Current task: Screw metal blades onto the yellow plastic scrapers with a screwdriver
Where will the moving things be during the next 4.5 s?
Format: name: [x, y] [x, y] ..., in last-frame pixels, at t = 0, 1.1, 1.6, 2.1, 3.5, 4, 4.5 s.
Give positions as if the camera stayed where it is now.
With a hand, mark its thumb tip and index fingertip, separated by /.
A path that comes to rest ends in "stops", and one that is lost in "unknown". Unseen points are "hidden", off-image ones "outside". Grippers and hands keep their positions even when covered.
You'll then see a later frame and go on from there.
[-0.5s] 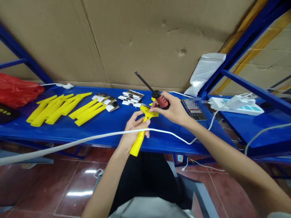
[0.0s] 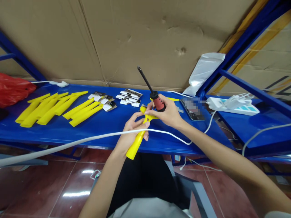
yellow plastic scraper: [141, 132] [142, 134] [138, 131] [136, 129] [138, 129] [142, 132] [143, 134]
red and black screwdriver: [156, 97] [153, 98] [168, 86] hidden [177, 109] [191, 128] [195, 125]
left hand: [153, 123]/[147, 114] [154, 127]/[151, 118] [148, 120]/[143, 112] [144, 117]/[139, 110] [148, 120]/[141, 111] [155, 126]/[146, 115] [156, 127]/[148, 117]
right hand: [144, 112]/[152, 107] [145, 116]/[152, 109] [165, 91]/[160, 97] unknown

